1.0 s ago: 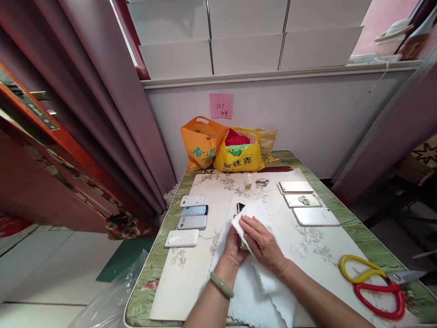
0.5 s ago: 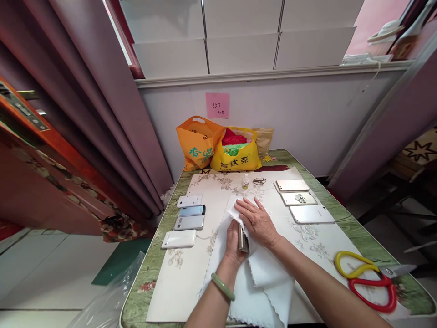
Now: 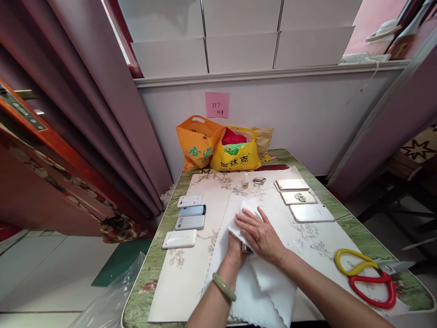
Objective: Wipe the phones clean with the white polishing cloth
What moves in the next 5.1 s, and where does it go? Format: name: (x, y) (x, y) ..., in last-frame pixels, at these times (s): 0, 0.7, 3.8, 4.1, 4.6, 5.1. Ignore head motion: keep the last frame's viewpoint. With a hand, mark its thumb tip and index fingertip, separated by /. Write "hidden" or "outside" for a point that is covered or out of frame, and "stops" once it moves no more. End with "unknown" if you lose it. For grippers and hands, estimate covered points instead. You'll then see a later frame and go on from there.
gold phone with black front: (243, 232) (241, 228) (243, 217) (239, 215) (240, 224) (246, 230)
right hand: (243, 232)/(234, 222) (249, 219)/(249, 206) (245, 253)/(239, 232) (242, 253)/(238, 227) (237, 237)/(236, 215) (250, 207)/(246, 212)

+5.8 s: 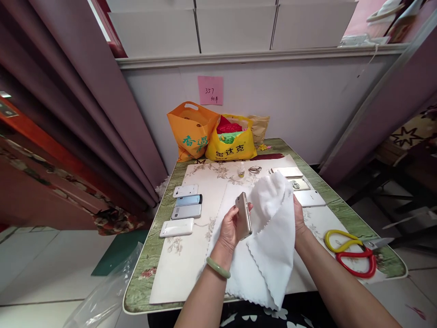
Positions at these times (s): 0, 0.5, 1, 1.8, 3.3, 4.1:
gold phone with black front: (243, 216) (240, 216) (237, 209) (237, 210) (223, 224) (239, 205)
white polishing cloth: (265, 241) (258, 250) (252, 250) (258, 253) (257, 241) (252, 235)
left hand: (239, 208)/(243, 202) (233, 203)/(242, 199) (229, 211)/(238, 205) (233, 206)/(242, 203) (216, 213)/(219, 209) (230, 196)/(238, 191)
right hand: (285, 192)/(260, 188) (256, 206)/(249, 193) (225, 232)/(224, 208) (242, 245)/(238, 216) (269, 209)/(269, 202) (264, 215)/(273, 225)

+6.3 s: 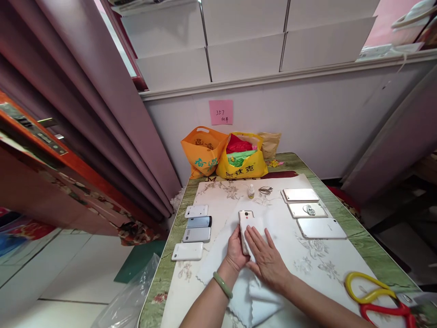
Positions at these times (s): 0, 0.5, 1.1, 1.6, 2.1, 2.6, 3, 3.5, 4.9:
gold phone with black front: (247, 231) (240, 225) (244, 226) (246, 227) (241, 239) (247, 225) (247, 228) (247, 226) (244, 225)
white polishing cloth: (253, 273) (253, 262) (252, 260) (247, 255) (248, 245) (250, 250) (248, 254) (249, 259) (252, 272)
left hand: (242, 226)/(250, 224) (241, 228)/(249, 230) (240, 227)/(249, 222) (241, 229)/(250, 227) (241, 227)/(250, 222) (240, 230)/(244, 231) (242, 229)/(252, 228) (238, 231)/(248, 227) (237, 230)/(245, 226)
right hand: (244, 263)/(245, 233) (240, 230)/(234, 221) (236, 243)/(235, 220) (243, 261)/(241, 237) (239, 234)/(242, 213) (238, 266)/(233, 238) (243, 241)/(242, 223) (240, 258)/(235, 235) (239, 252)/(232, 232)

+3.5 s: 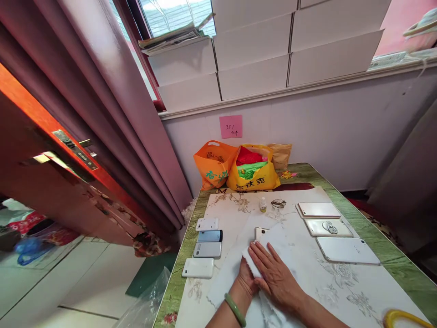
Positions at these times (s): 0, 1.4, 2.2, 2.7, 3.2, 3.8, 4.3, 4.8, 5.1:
gold phone with black front: (261, 242) (257, 240) (259, 258) (260, 246) (258, 241) (260, 240) (262, 239) (262, 242) (261, 244)
white polishing cloth: (264, 281) (267, 295) (270, 292) (269, 296) (267, 290) (265, 293) (265, 292) (262, 287) (262, 286)
left hand: (251, 247)/(261, 242) (250, 246)/(259, 241) (257, 242)/(271, 241) (254, 240)/(266, 240) (253, 246)/(259, 245) (255, 248)/(265, 241) (255, 243)/(265, 238) (252, 242)/(257, 234) (256, 244)/(266, 238)
right hand: (254, 278)/(248, 252) (253, 271)/(245, 248) (258, 240)/(259, 222) (273, 273)/(261, 255) (265, 275)/(261, 249) (251, 254)/(251, 232) (262, 263)/(265, 241) (249, 258)/(247, 236) (252, 245)/(253, 226)

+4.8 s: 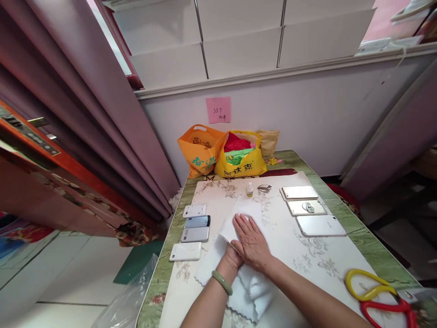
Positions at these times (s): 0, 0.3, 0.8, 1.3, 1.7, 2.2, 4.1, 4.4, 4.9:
gold phone with black front: (247, 225) (247, 226) (246, 229) (245, 228) (245, 228) (243, 236) (244, 223) (243, 241) (245, 231)
white polishing cloth: (246, 264) (246, 264) (254, 271) (259, 267) (269, 277) (261, 274) (256, 277) stops
left hand: (238, 225)/(243, 218) (242, 227)/(252, 221) (243, 224)/(252, 219) (244, 224)/(253, 221) (244, 225)/(252, 222) (239, 223)/(250, 219) (238, 230)/(245, 228) (243, 226)/(254, 224) (242, 224)/(251, 221)
right hand: (235, 240)/(233, 220) (238, 228)/(239, 210) (255, 235)/(254, 219) (288, 320)/(278, 311) (302, 272)/(293, 269) (243, 235)/(244, 215) (240, 252)/(233, 232) (241, 226)/(235, 213) (252, 228)/(255, 213)

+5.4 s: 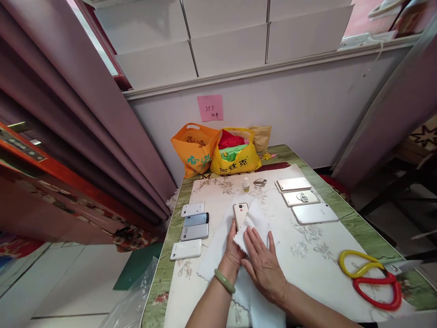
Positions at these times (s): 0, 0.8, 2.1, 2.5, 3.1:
gold phone with black front: (241, 220) (243, 220) (242, 228) (244, 232) (246, 237)
right hand: (246, 255)/(243, 233) (245, 268)/(250, 236) (238, 226)/(241, 205) (247, 290)/(242, 248) (241, 219)/(238, 202)

